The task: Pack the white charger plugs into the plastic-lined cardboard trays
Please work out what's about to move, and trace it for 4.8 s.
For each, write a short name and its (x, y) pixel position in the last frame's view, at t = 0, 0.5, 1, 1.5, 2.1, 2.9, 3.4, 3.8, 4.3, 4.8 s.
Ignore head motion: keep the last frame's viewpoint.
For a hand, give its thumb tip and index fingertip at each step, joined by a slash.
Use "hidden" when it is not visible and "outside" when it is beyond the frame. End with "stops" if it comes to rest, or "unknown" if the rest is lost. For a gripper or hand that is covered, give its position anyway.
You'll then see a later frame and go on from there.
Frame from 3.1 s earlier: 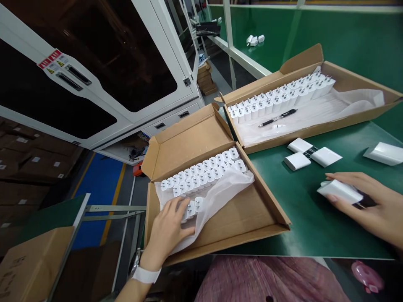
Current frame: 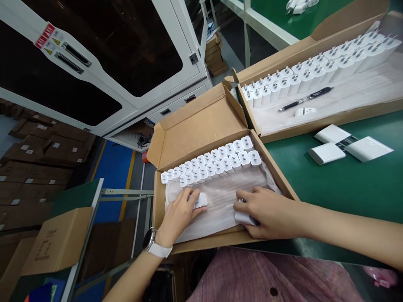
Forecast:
row of three white charger plugs: (197, 200) (173, 181) (172, 185) (172, 185) (172, 185) hidden hidden hidden hidden hidden
bunch of white charger plugs: (244, 217) (244, 218) (238, 199) (231, 192) (238, 186) hidden hidden hidden hidden hidden
white charger plug: (327, 153) (327, 153) (327, 153) (327, 153) (327, 153) (334, 149) (338, 147) (336, 145) (325, 158) (327, 161)
white charger plug: (369, 148) (369, 148) (369, 148) (369, 148) (369, 148) (350, 138) (367, 157) stops
white charger plug: (332, 134) (332, 134) (332, 134) (332, 134) (332, 134) (332, 134) (332, 134) (324, 131) (313, 159) hidden
white charger plug: outside outside outside outside outside outside outside outside (378, 164) (378, 164)
left hand: (203, 209)/(199, 194) (180, 188)/(176, 175) (237, 205)/(240, 192) (231, 200)/(230, 185) (241, 195)/(241, 178) (341, 150)/(327, 139) (324, 145)/(361, 127) (323, 133)/(334, 127) (341, 169)/(337, 145) (341, 170)/(337, 142)
right hand: (247, 224)/(241, 216) (248, 224)/(243, 216) (244, 205)/(233, 187) (249, 195)/(239, 189) (253, 199)/(246, 192) (352, 143)/(353, 127) (388, 160)/(384, 139) outside outside outside

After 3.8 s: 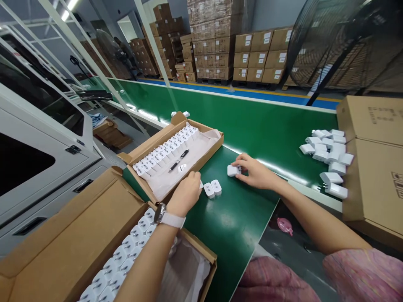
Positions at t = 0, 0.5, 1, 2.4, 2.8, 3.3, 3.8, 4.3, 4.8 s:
white charger plug: (209, 190) (210, 200) (212, 201) (214, 203) (216, 203) (194, 216) (158, 239) hidden hidden
white charger plug: (216, 187) (216, 187) (216, 187) (216, 187) (216, 187) (207, 194) (159, 229) (160, 256) hidden
white charger plug: (200, 184) (206, 205) hidden (210, 208) (200, 216) (183, 230) (155, 252) hidden hidden
white charger plug: (234, 170) (225, 193) (225, 193) (225, 193) (225, 193) (213, 195) (161, 219) (168, 248) hidden
white charger plug: hidden hidden hidden (234, 190) (234, 190) (224, 195) (224, 199) (227, 204) (223, 202)
white charger plug: hidden hidden hidden (219, 176) (241, 185) (231, 192) (232, 197) (235, 201) (231, 198)
left hand: (199, 187)/(202, 180) (218, 205)/(210, 189) (219, 205)/(209, 187) (218, 215)/(207, 198) (222, 212)/(213, 193) (211, 200)/(208, 194) (159, 228)/(161, 221) (157, 269)/(148, 251) (199, 246)/(194, 221)
right hand: (235, 175)/(229, 167) (264, 179)/(250, 165) (331, 184)/(315, 171) (224, 181)/(215, 175) (243, 195)/(232, 182) (224, 208)/(220, 192) (226, 210)/(220, 195) (229, 213)/(221, 199) (238, 180)/(232, 183)

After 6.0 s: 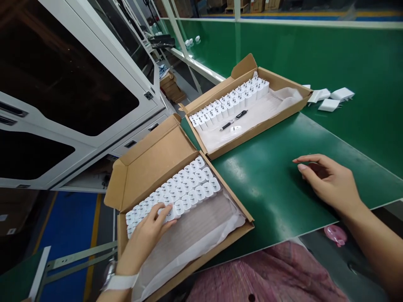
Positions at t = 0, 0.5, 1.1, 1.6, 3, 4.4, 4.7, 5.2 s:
white charger plug: hidden hidden hidden outside outside (271, 199) (296, 171) (296, 171)
left hand: (171, 221)/(171, 208) (253, 206)/(263, 201) (303, 197)/(307, 195) (301, 195)/(306, 195) (297, 198)/(304, 196) (276, 199)/(276, 184) (287, 201)/(282, 174) (271, 177)/(271, 171)
right hand: (297, 166)/(295, 163) (301, 160)/(296, 157) outside outside (394, 151)/outside (292, 198)/(279, 178) (288, 168)/(265, 158) (306, 167)/(290, 145)

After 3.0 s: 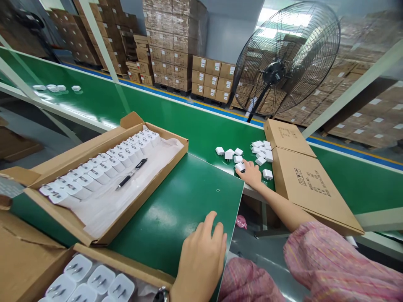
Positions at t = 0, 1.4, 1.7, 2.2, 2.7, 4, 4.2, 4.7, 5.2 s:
white charger plug: hidden (193, 217) (193, 218) (194, 221) (195, 221) (195, 223) (193, 224) (183, 232) (179, 241)
white charger plug: (240, 167) (197, 277) (199, 233) (199, 233) (199, 233) (199, 233) (199, 233) (199, 233) (190, 235)
white charger plug: hidden hidden hidden hidden hidden (213, 194) (204, 206) (197, 215) (190, 224)
white charger plug: hidden hidden hidden hidden hidden (198, 187) (198, 187) (206, 189) (198, 217)
left hand: (218, 235)/(221, 229) (207, 249)/(201, 231) (215, 243)/(201, 217) (195, 227)/(192, 219) (196, 227)/(192, 217) (195, 229)/(191, 214) (195, 230)/(189, 215) (188, 240)/(173, 218) (193, 232)/(184, 223)
right hand: (236, 169)/(243, 161) (217, 235)/(201, 223) (203, 207)/(183, 209) (212, 200)/(196, 188) (246, 166)/(253, 162) (215, 202)/(206, 194) (214, 205)/(193, 201) (211, 193)/(200, 189) (203, 228)/(190, 213)

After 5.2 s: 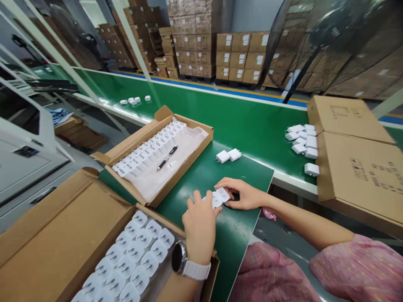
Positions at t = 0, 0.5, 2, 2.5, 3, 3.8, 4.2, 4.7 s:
white charger plug: (206, 209) (200, 216) hidden hidden hidden hidden hidden hidden
white charger plug: (215, 200) (196, 183) hidden hidden hidden hidden hidden hidden
white charger plug: (223, 195) (223, 192) (224, 196) (224, 196) (226, 197) outside outside outside
white charger plug: (234, 154) (234, 154) (238, 166) (231, 187) (234, 190) outside outside (190, 262)
white charger plug: (223, 156) (223, 156) (223, 156) (225, 160) (238, 187) (207, 268) outside hidden
left hand: (218, 206)/(211, 199) (183, 184)/(201, 192) unknown
right hand: (228, 204)/(216, 191) (227, 201)/(218, 187) (240, 173)/(233, 164) (231, 164)/(220, 158) (236, 206)/(221, 187) outside outside (184, 273)/(188, 273)

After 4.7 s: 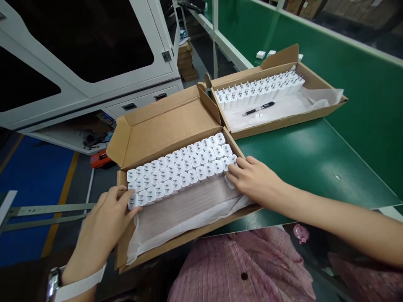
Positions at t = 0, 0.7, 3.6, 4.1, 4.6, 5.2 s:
white charger plug: hidden hidden (296, 136) (296, 136) (296, 136) (292, 147)
white charger plug: hidden hidden outside outside (351, 135) (334, 164)
white charger plug: hidden hidden hidden outside (384, 153) (351, 138)
white charger plug: hidden hidden outside outside (324, 125) (324, 125)
left hand: (136, 204)/(133, 192) (303, 187)/(309, 187) unknown
right hand: (233, 179)/(233, 182) outside (402, 170)/outside (392, 149)/(401, 143) (332, 140)/(332, 130) (351, 151)/(346, 143)

